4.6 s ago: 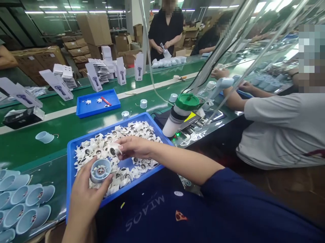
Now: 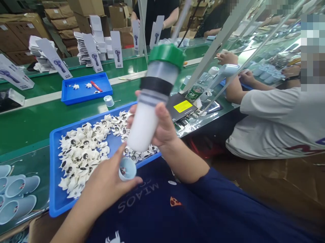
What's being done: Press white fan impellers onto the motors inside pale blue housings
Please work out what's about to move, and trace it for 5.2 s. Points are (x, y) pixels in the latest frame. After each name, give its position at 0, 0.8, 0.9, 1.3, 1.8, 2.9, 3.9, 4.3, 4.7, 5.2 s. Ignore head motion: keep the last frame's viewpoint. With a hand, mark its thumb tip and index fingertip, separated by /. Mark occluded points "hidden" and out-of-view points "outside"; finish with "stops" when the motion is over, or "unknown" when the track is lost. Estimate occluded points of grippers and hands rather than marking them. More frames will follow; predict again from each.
white dispenser cartridge with green cap: (154, 96) (180, 101) stops
pale blue fan housing: (127, 169) (64, 167) (62, 168) (66, 161) hidden (97, 166) (99, 159) (92, 98) (100, 108) (100, 108)
pale blue fan housing: hidden hidden hidden hidden hidden hidden hidden hidden outside (7, 196)
white fan impeller: hidden hidden hidden hidden (106, 145) (101, 163) (100, 157) (92, 97) hidden hidden
left hand: (135, 174)/(124, 151) (83, 157)/(66, 153) (82, 158)/(66, 154) (84, 156)/(61, 151) unknown
right hand: (160, 103)/(136, 107) (105, 147)/(101, 149) (109, 147)/(105, 148) (111, 152)/(110, 148) (111, 155)/(109, 152) (101, 167)/(100, 159) (110, 158)/(108, 153) (150, 152)/(144, 153) unknown

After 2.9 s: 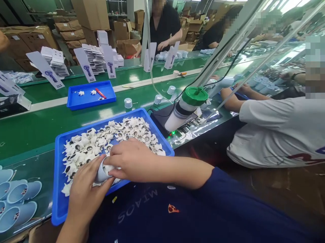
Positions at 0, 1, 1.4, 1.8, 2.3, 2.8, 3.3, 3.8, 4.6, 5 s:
white dispenser cartridge with green cap: (185, 109) (185, 109) (185, 109) (185, 109) (184, 111) (202, 100) (164, 97) (158, 91) (183, 110) (183, 110)
pale blue fan housing: (103, 171) (105, 164) (98, 104) (105, 114) stops
pale blue fan housing: hidden hidden hidden outside (13, 200) (105, 171) (134, 177) (134, 179) (66, 177) (70, 185)
white fan impeller: (107, 168) (106, 162) (98, 103) hidden hidden hidden hidden hidden hidden hidden
left hand: (112, 172)/(105, 156) (111, 166)/(100, 148) (104, 109)/(97, 104) (61, 134)/(55, 131) unknown
right hand: (108, 172)/(106, 164) (117, 164)/(115, 158) (156, 158)/(150, 159) unknown

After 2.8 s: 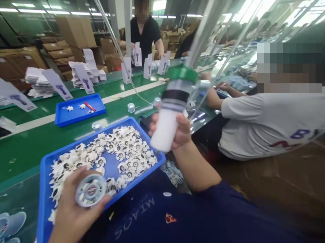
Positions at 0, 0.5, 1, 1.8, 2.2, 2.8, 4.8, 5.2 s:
white dispenser cartridge with green cap: (173, 109) (124, 118) (122, 111) (162, 118) (162, 118) (162, 118) (163, 117) (179, 109)
pale blue fan housing: (91, 190) (122, 192) (123, 193) (48, 203) (52, 213) (90, 196) (99, 125) (99, 125)
white fan impeller: hidden hidden hidden hidden (93, 161) (95, 193) hidden hidden
left hand: (113, 189)/(101, 163) (134, 188)/(125, 179) (131, 193)/(123, 171) (71, 191)/(50, 185) (79, 201)/(55, 197) (101, 193)/(93, 176) unknown
right hand: (172, 118)/(156, 111) (115, 160)/(105, 147) (124, 132)/(110, 131) (96, 155)/(92, 158) (94, 163)/(89, 163) (95, 196)/(92, 190) (153, 130)/(163, 114) (173, 118)/(160, 113)

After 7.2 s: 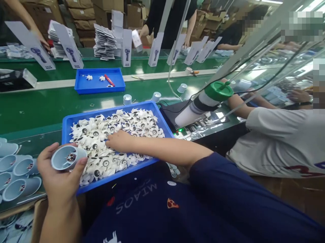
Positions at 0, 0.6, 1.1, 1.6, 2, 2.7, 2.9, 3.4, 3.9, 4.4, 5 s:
white dispenser cartridge with green cap: (203, 103) (203, 103) (203, 103) (203, 103) (203, 103) (226, 116) (219, 103) (200, 93) (182, 95) (200, 105) (200, 105)
pale blue fan housing: (69, 158) (109, 161) (130, 151) (131, 116) (131, 99) stops
pale blue fan housing: hidden hidden (30, 167) (30, 167) (29, 170) (108, 161) (141, 158) (149, 172) (149, 166) (77, 153) (69, 158)
white fan impeller: hidden (124, 148) (119, 152) hidden hidden hidden hidden hidden hidden hidden hidden
left hand: (88, 154)/(57, 145) (111, 166)/(103, 147) (117, 156)/(113, 136) unknown
right hand: (112, 143)/(110, 147) (126, 147)/(121, 145) (131, 158)/(126, 149) (164, 163)/(159, 163) (208, 125)/(218, 114) (211, 125)/(205, 117) (228, 111)/(186, 103) (242, 128)/(151, 128) (200, 105)/(159, 106) (151, 135)/(154, 129) (117, 126)/(117, 128)

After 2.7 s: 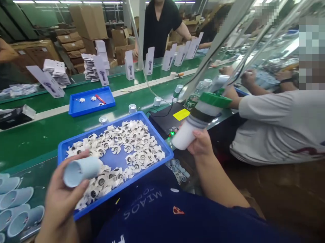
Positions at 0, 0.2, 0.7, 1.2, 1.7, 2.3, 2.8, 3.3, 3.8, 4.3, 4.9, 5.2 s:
white dispenser cartridge with green cap: (200, 119) (178, 114) (141, 118) (147, 112) (176, 113) stops
pale blue fan housing: (97, 182) (125, 174) (130, 187) (131, 181) (69, 178) (61, 184) (74, 177) (53, 195) (115, 176) (120, 149) (96, 121) (96, 121)
white fan impeller: hidden hidden hidden hidden hidden hidden hidden (104, 152) (126, 165) (115, 151) hidden hidden
right hand: (190, 129)/(187, 121) (186, 120)/(159, 115) (152, 150)/(119, 148) (156, 121)/(134, 123) (140, 147)/(143, 140) (111, 142)/(111, 144) (112, 153)/(111, 154) (112, 157)/(109, 156) (129, 166)/(124, 163) (134, 162)/(130, 155) (186, 149)/(183, 147) (186, 128)/(191, 116)

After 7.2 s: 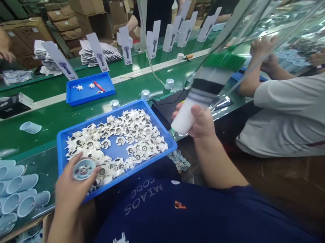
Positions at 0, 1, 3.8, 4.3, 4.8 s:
white dispenser cartridge with green cap: (204, 91) (180, 101) (180, 101) (182, 99) (195, 96)
pale blue fan housing: (84, 169) (53, 190) (113, 109) stops
pale blue fan housing: (30, 128) (30, 128) (30, 128) (48, 145) (68, 164)
left hand: (99, 164)/(86, 153) (65, 186)/(29, 190) unknown
right hand: (188, 107)/(182, 99) (118, 147)/(118, 149) unknown

